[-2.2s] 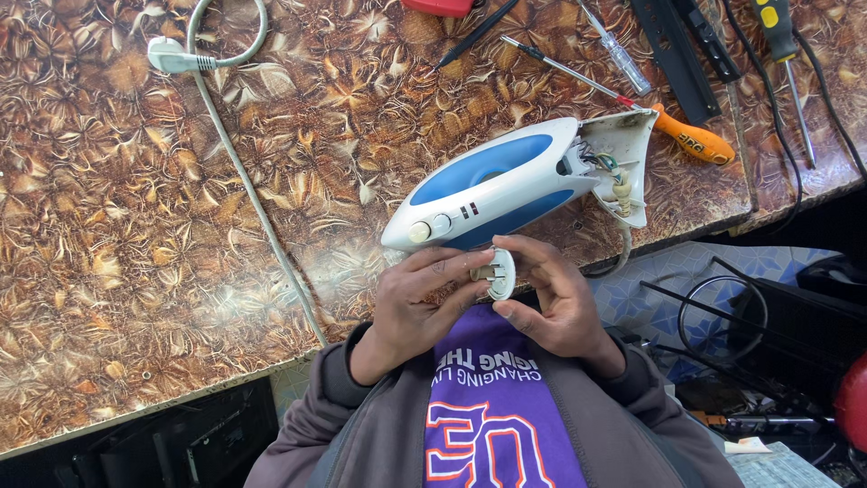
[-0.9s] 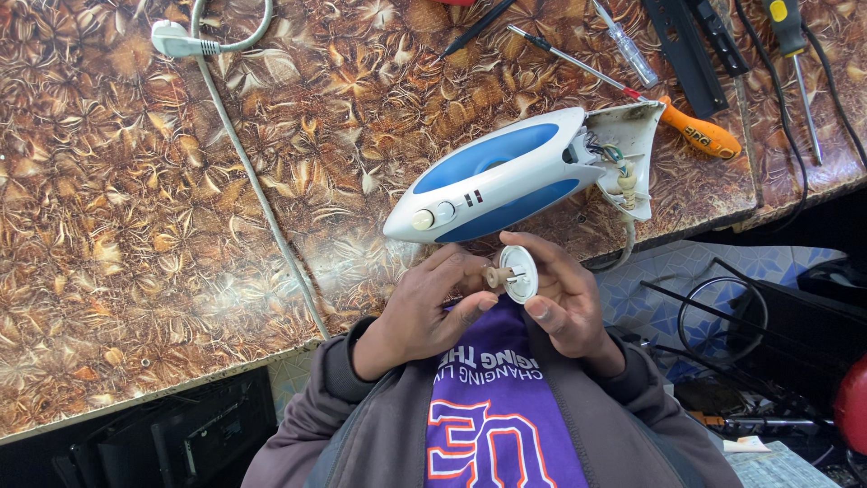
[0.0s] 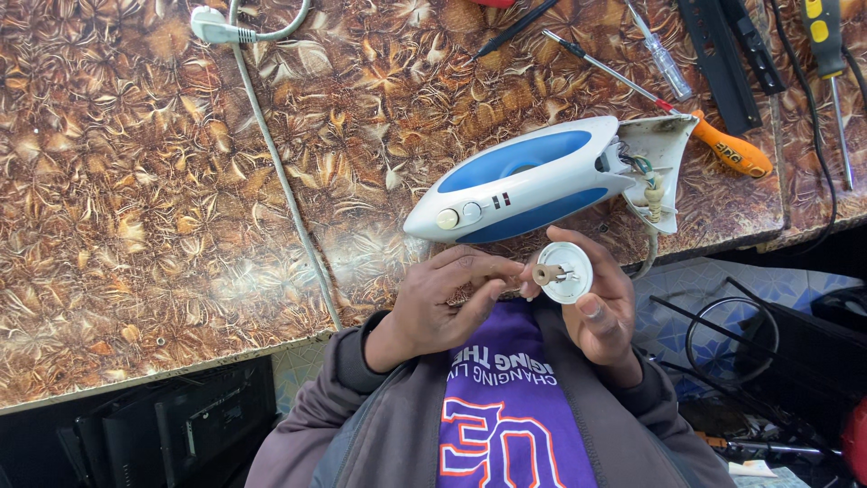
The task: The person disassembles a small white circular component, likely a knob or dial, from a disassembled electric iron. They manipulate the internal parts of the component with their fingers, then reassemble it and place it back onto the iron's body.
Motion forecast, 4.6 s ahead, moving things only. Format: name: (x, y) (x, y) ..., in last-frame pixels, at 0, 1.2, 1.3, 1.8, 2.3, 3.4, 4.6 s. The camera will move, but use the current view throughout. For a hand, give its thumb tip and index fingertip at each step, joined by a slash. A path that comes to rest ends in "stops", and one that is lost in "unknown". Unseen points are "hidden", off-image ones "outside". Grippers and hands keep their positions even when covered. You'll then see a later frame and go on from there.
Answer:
white round iron dial: (565, 272) (562, 272) (561, 272) (557, 273) (556, 274) (539, 271) (505, 276)
small beige dial stem: (545, 274) (543, 276) (541, 276) (539, 277) (538, 278) (501, 272) hidden
left hand: (502, 281)/(520, 265) (509, 285)/(499, 278) (511, 290)/(496, 283) (481, 267)/(502, 273) (501, 314)/(492, 293) (505, 281)/(508, 253) (516, 282)/(521, 243)
right hand: (588, 301)/(555, 230) (587, 302)/(547, 231) (586, 303)/(546, 231) (586, 303)/(545, 234) (586, 305)/(544, 235) (544, 308)/(536, 236) (517, 310)/(531, 246)

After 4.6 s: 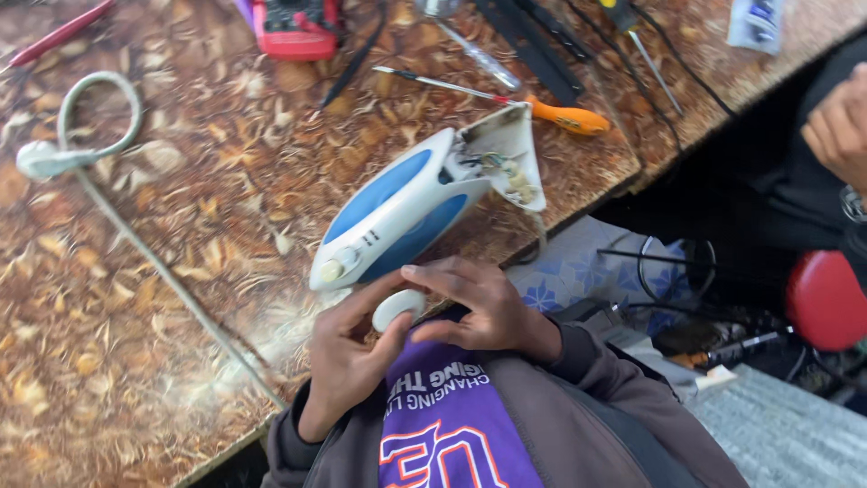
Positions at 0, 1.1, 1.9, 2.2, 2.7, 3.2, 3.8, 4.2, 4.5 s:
white round iron dial: (398, 309) (408, 318) (408, 302) (422, 288) (425, 286) (413, 293) (413, 308) (405, 308) (401, 305)
small beige dial stem: hidden hidden hidden (404, 290) (405, 293) (410, 296) (416, 301) stops
left hand: (410, 311)/(406, 272) (420, 320)/(423, 301) (422, 326)/(405, 276) (392, 307)/(402, 270) (402, 306)/(393, 277) (406, 298)/(412, 262) (407, 312)/(413, 266) (401, 324)/(406, 263) (397, 321)/(414, 268)
right hand: (419, 337)/(410, 274) (514, 278)/(489, 241) (416, 327)/(400, 281) (424, 312)/(413, 255) (432, 316)/(427, 255) (411, 318)/(399, 266) (423, 321)/(410, 281) (419, 309)/(408, 294) (419, 306)/(410, 291)

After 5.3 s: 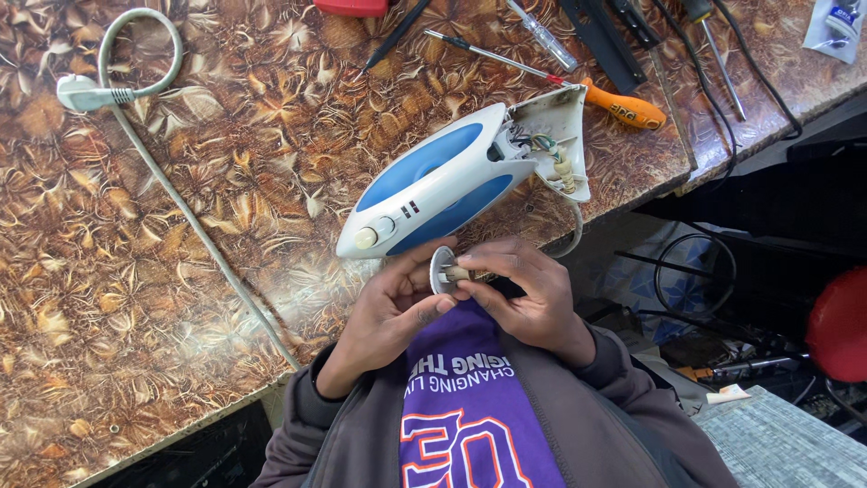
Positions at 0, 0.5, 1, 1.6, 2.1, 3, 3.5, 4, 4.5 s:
small beige dial stem: (459, 274) hidden hidden (464, 267) (488, 272) (490, 271) (461, 279) stops
left hand: (453, 303)/(453, 240) (445, 291)/(458, 263) (451, 283)/(462, 254) (428, 283)/(442, 229) (398, 285)/(448, 246) (407, 304)/(446, 245) (430, 304)/(440, 239) (443, 308)/(442, 242) (443, 313)/(443, 239)
right hand: (463, 282)/(461, 259) (453, 290)/(448, 275) (453, 282)/(444, 275) (464, 278)/(467, 256) (484, 284)/(480, 257) (486, 288)/(486, 253) (468, 287)/(469, 274) (466, 294)/(460, 276) (463, 292)/(464, 273)

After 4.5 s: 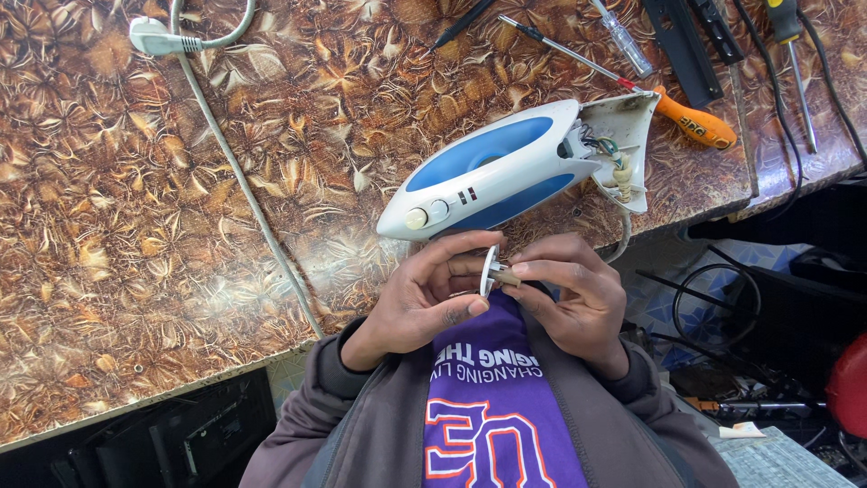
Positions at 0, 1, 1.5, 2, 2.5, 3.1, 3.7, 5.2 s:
white round iron dial: (489, 271) (482, 261) (479, 269) (476, 272) (475, 275) (469, 260) (485, 265) (482, 269)
small beige dial stem: (509, 277) (483, 276) (478, 281) (472, 281) (478, 296) (477, 271) (503, 266) (501, 268)
left hand: (488, 304)/(495, 231) (486, 286)/(489, 235) (478, 294)/(498, 247) (472, 293)/(504, 249) (491, 310)/(504, 252) (484, 285)/(487, 232) (493, 304)/(492, 230) (493, 304)/(489, 237)
right hand: (510, 287)/(516, 268) (484, 289)/(499, 257) (490, 292)/(518, 244) (489, 296)/(513, 244) (493, 304)/(511, 248) (480, 285)/(484, 265) (507, 270)/(511, 248) (505, 278)/(507, 258)

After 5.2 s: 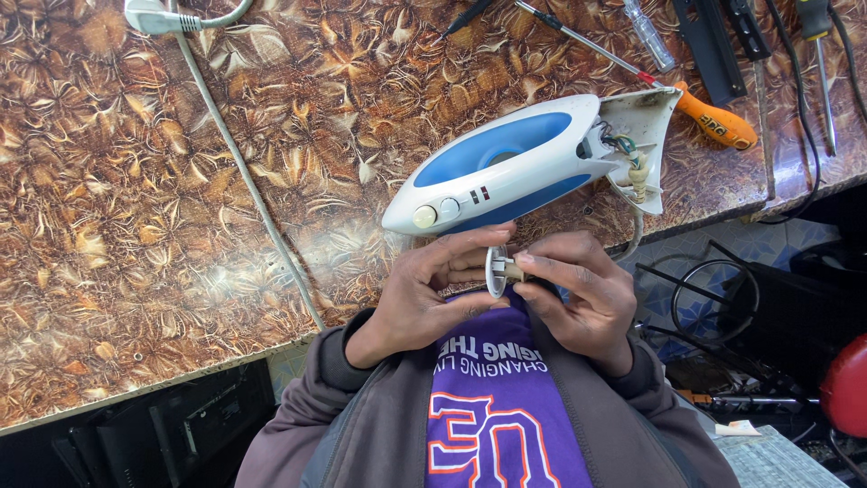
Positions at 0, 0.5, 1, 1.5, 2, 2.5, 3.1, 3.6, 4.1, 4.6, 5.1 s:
small beige dial stem: (515, 271) (509, 274) (503, 276) (495, 285) (499, 287) (504, 289) (502, 282) (496, 278) (500, 276) (517, 277) (528, 262)
left hand: (504, 307)/(502, 238) (497, 286)/(506, 250) (502, 296)/(508, 235) (497, 309)/(495, 253) (504, 299)/(496, 256) (516, 306)/(507, 255) (511, 297)/(504, 243) (504, 291)/(496, 241) (503, 287)/(497, 239) (512, 307)/(512, 234) (509, 294)/(509, 220)
right hand: (518, 282)/(521, 261) (512, 282)/(519, 271) (509, 282)/(505, 279) (498, 288)/(504, 271) (490, 284)/(504, 259) (490, 282)/(504, 270) (493, 289)/(502, 264) (493, 278)/(502, 257) (495, 277)/(502, 258) (493, 274)/(515, 259) (511, 269)/(519, 251)

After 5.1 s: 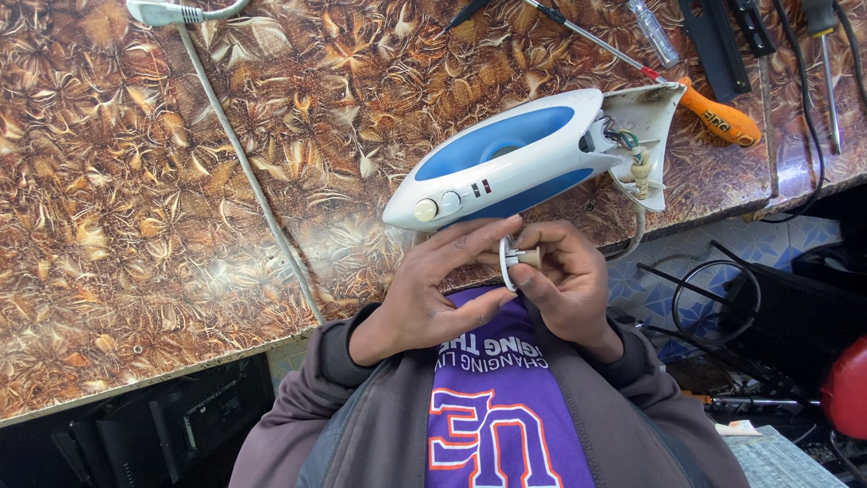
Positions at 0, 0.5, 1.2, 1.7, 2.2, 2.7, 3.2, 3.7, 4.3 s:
white round iron dial: (508, 262) (497, 262) (499, 274) (497, 269) (514, 283) (501, 273) (506, 262) (501, 261) (574, 211)
small beige dial stem: (531, 258) (518, 258) hidden hidden (503, 264) (497, 255) (510, 262) (485, 264) (496, 265)
left hand: (513, 289)/(513, 215) (507, 296)/(502, 211) (509, 308)/(506, 232) (507, 295)/(505, 230) (514, 309)/(512, 233) (499, 280)/(500, 244) (498, 285)/(509, 245) (492, 279)/(489, 258) (504, 280)/(507, 252)
right hand: (514, 265)/(522, 247) (528, 263)/(507, 241) (521, 270)/(503, 270) (546, 261)/(504, 251) (535, 286)/(508, 262) (519, 280)/(511, 224) (504, 297)/(518, 224) (500, 289)/(507, 225) (570, 230)/(596, 188)

